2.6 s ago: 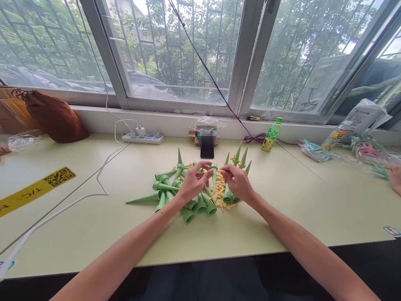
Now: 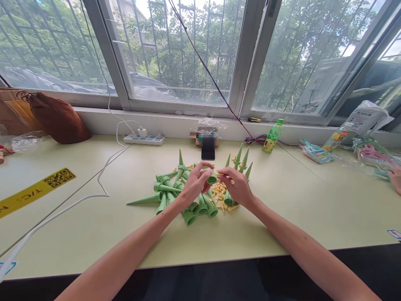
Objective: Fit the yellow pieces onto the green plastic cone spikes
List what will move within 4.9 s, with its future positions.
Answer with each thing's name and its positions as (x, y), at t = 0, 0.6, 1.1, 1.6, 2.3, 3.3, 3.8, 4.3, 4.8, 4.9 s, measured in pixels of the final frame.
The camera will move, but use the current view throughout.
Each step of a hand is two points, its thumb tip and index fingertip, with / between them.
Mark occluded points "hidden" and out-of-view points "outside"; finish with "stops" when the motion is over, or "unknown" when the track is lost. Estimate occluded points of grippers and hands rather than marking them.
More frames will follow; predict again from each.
green plastic cone spike: (211, 177) (214, 177) (216, 169) (220, 166) (217, 175) (218, 179) (216, 173) (217, 170) (211, 177) (210, 177)
left hand: (213, 170)/(214, 170) (216, 175)/(218, 169) (217, 181)/(219, 166) (214, 173)/(214, 166) (217, 171)/(217, 173) (218, 179)/(218, 172) (217, 179)/(216, 168) (213, 170)/(213, 163) stops
right hand: (220, 177)/(217, 176) (221, 176)/(221, 181) (224, 173)/(226, 182) (226, 170)/(226, 177) (223, 173)/(222, 178) (224, 173)/(226, 181) (223, 173)/(228, 182) (224, 171)/(224, 178) (221, 176)/(219, 179) (220, 176)/(219, 178)

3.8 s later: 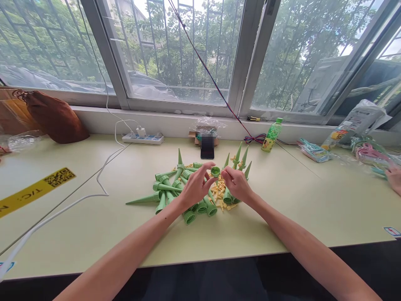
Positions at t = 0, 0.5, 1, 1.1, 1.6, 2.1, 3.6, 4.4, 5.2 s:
left hand: (217, 178)/(216, 167) (213, 169)/(212, 162) (212, 166)/(215, 163) (213, 167)/(215, 164) (214, 168)/(213, 165) (214, 168)/(214, 166) (212, 168)/(212, 161) (217, 171)/(215, 170) (220, 181)/(217, 170)
right hand: (222, 172)/(228, 181) (223, 170)/(223, 177) (220, 175)/(218, 178) (219, 175)/(218, 177) (219, 174)/(218, 174) (221, 173)/(219, 178) (225, 169)/(224, 175) (223, 171)/(221, 175) (222, 171)/(227, 180)

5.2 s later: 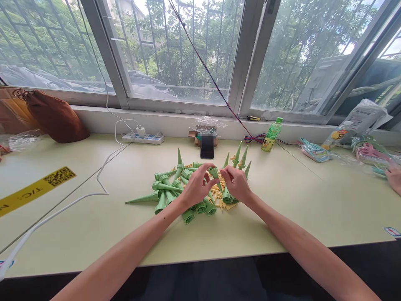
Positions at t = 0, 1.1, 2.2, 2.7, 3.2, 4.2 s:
left hand: (219, 180)/(216, 169) (212, 167)/(208, 177) (220, 181)/(218, 177) (220, 181)/(219, 176) (217, 175)/(217, 166) (219, 177)/(212, 181)

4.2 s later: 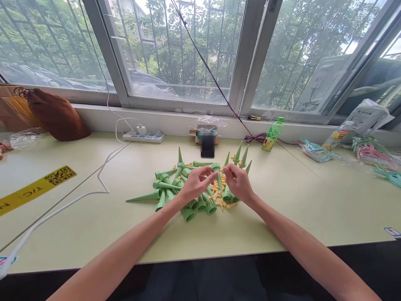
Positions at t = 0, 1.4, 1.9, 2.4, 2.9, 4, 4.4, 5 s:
green plastic cone spike: (219, 178) (214, 174) (217, 175) (216, 168) (217, 172) (219, 179) (216, 174) (215, 171)
left hand: (219, 176)/(213, 180) (214, 166)/(220, 185) (217, 174)/(212, 187) (221, 183)/(217, 180) (217, 177)/(220, 168) (221, 179)/(210, 178) (219, 178)/(212, 172) (220, 179)/(217, 169)

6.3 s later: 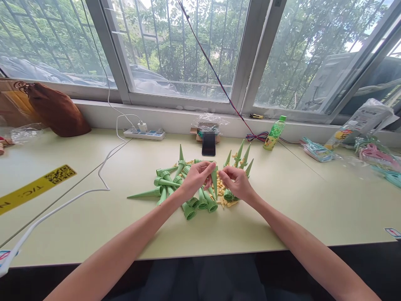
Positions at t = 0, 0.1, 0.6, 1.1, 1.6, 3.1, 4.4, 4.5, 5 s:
green plastic cone spike: (214, 179) (214, 178) (213, 179) (208, 180) stops
left hand: (216, 164)/(214, 174) (216, 164)/(213, 175) (215, 163)/(213, 175) (217, 163)/(212, 180) (217, 165)/(214, 183) (212, 161)/(210, 166) stops
right hand: (220, 173)/(225, 182) (219, 173)/(224, 183) (218, 174)/(224, 183) (217, 176)/(222, 182) (216, 176)/(223, 184) (219, 183)/(217, 184) (219, 174)/(218, 177) (220, 172)/(218, 174) (221, 169)/(218, 171)

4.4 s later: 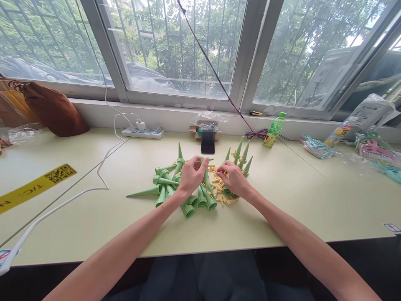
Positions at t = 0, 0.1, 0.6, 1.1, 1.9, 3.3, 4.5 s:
small yellow plastic piece: (217, 171) (218, 169) (218, 167) (217, 165) (216, 163) (216, 165) (217, 166)
left hand: (210, 159)/(209, 164) (210, 160)/(209, 164) (210, 160)/(208, 164) (211, 161)/(209, 163) (217, 167)/(213, 159) (219, 173)/(214, 158) (219, 173)/(216, 160)
right hand: (218, 172)/(217, 175) (219, 170)/(217, 172) (220, 167)/(217, 168) (219, 167)/(216, 166) (219, 168)/(216, 164) (221, 166)/(218, 165) (220, 166)/(221, 175)

